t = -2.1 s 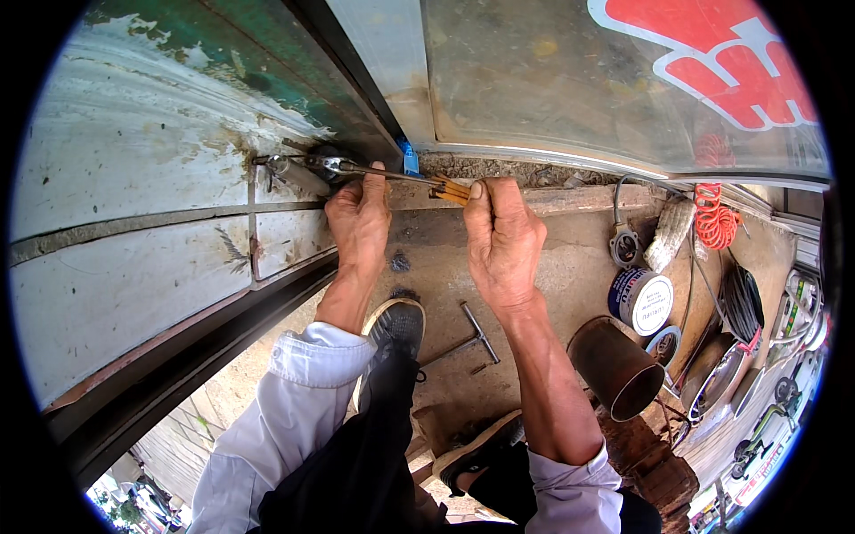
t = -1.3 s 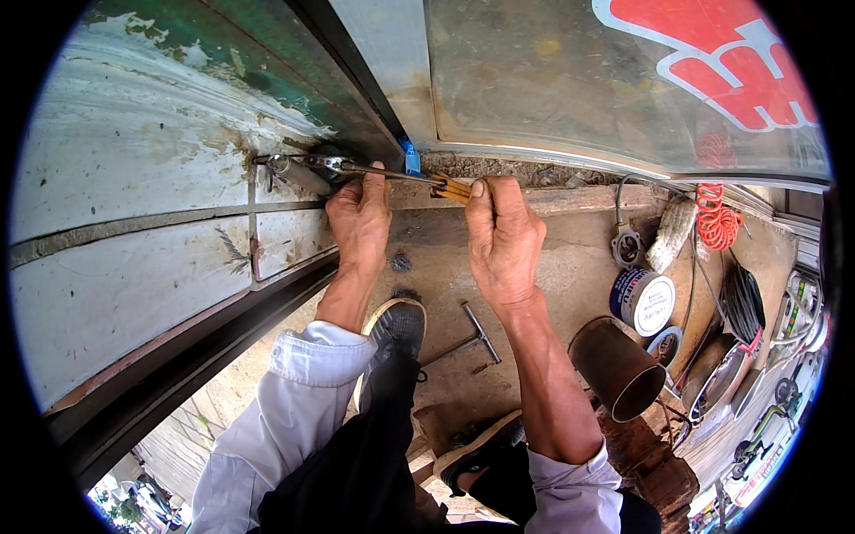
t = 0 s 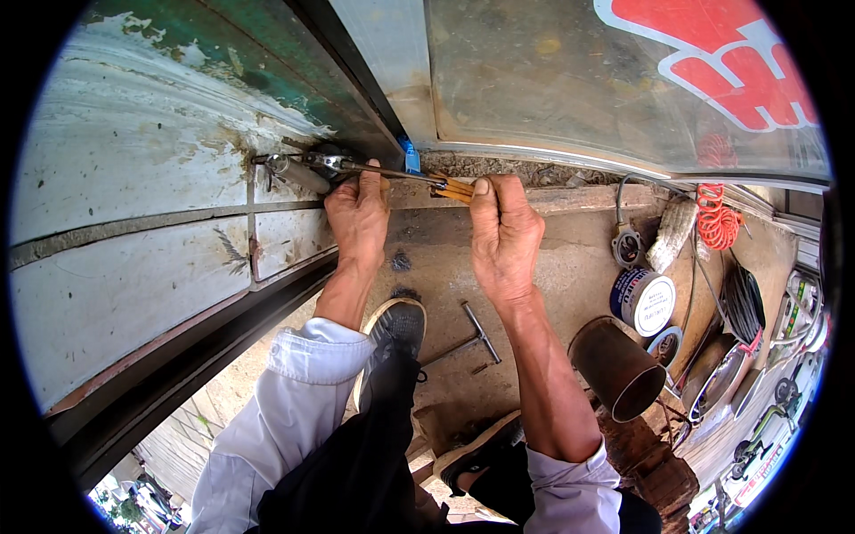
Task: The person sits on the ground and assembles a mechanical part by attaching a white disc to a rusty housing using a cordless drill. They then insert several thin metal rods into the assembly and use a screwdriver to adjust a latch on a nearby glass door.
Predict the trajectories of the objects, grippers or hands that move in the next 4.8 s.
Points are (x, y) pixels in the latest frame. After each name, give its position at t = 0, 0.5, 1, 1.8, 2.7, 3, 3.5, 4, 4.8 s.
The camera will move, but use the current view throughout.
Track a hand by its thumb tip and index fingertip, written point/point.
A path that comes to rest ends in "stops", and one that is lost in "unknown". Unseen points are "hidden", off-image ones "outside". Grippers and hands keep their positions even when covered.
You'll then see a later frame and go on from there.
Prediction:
bundle of yellow-sleeved metal rods: (457, 190) (458, 189) (456, 188) (456, 187) (484, 185) (483, 183) (459, 194) stops
left hand: (372, 163)/(385, 187) (370, 159)/(385, 187) (370, 157)/(384, 187) (366, 154)/(382, 183) (378, 160)/(391, 196) (379, 160)/(389, 195) (378, 163)/(385, 196) (382, 165)/(378, 201) (379, 167)/(378, 204)
right hand: (476, 183)/(479, 191) (476, 182)/(478, 192) (478, 179)/(478, 189) (477, 179)/(478, 191) (507, 165)/(505, 189) (509, 176)/(505, 188) (476, 193)/(481, 190) stops

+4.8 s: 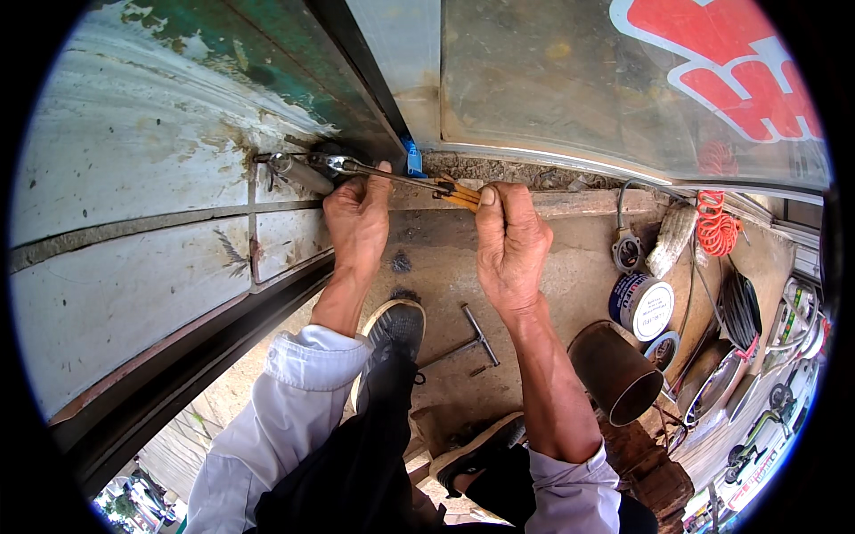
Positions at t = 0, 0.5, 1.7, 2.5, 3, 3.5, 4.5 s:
bundle of yellow-sleeved metal rods: (464, 196) (464, 197) (462, 197) (465, 204) (489, 212) hidden (697, 508)
slender steel wrench: (366, 170) (365, 167) (362, 167) (364, 168) (357, 203) (333, 320) (333, 320)
left hand: (382, 167)/(380, 205) (380, 166)/(376, 205) (373, 164)/(382, 194) (378, 163)/(383, 201) (400, 216)/(398, 247) outside outside/(699, 492)
right hand: (480, 194)/(485, 196) (481, 195)/(485, 195) (478, 195)/(482, 195) (489, 184)/(483, 205) (515, 199)/(502, 219) unknown

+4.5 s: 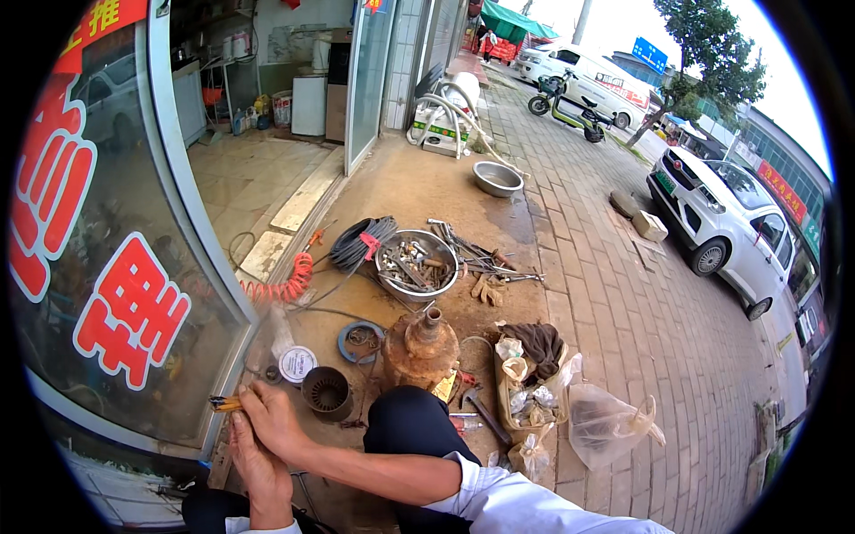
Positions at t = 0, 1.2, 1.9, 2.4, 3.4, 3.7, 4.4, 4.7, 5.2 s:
bundle of yellow-sleeved metal rods: (230, 403) (232, 425) (224, 434) (226, 438) (232, 429) (233, 429) (234, 429) (240, 431) (242, 434)
left hand: (233, 415)/(244, 395) (240, 432)/(246, 419) (226, 437)/(243, 419) (226, 437)/(239, 426) (229, 441)/(244, 428) (227, 436)/(242, 427) (233, 438)/(238, 429) (243, 442)/(252, 430) (245, 441)/(249, 425)
right hand: (240, 386)/(244, 401) (242, 417)/(250, 435) (248, 444)/(233, 426) (252, 449)/(239, 426) (242, 442)/(244, 445) (237, 436)/(242, 448) (242, 432)/(246, 448) (248, 442)/(255, 453) (260, 459)/(269, 461)

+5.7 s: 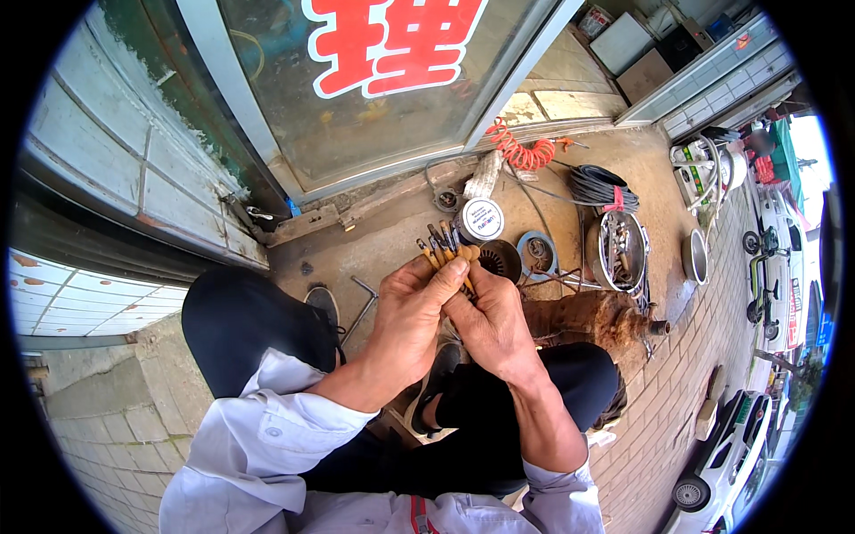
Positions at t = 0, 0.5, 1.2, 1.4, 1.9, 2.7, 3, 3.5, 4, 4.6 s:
bundle of yellow-sleeved metal rods: (446, 254) (455, 253) (467, 255) (474, 255) (470, 257) (440, 247) (446, 253) (533, 422) (459, 302) (341, 228)
left hand: (456, 263)/(467, 251) (463, 267)/(481, 254) (451, 261)/(473, 246) (443, 258)/(467, 250) (449, 264)/(472, 248) (455, 260)/(471, 244) (437, 272)/(460, 248) (460, 305)/(471, 277) (414, 279)/(420, 256) (251, 238)/(255, 226)
right hand: (443, 290)/(449, 287) (446, 283)/(444, 287) (456, 277)/(460, 281) (461, 277)/(457, 278) (456, 283)/(456, 280) (452, 276)/(468, 279) (479, 281)/(485, 284) (572, 366)/(565, 373) (540, 321)/(548, 321) (361, 233)/(365, 233)

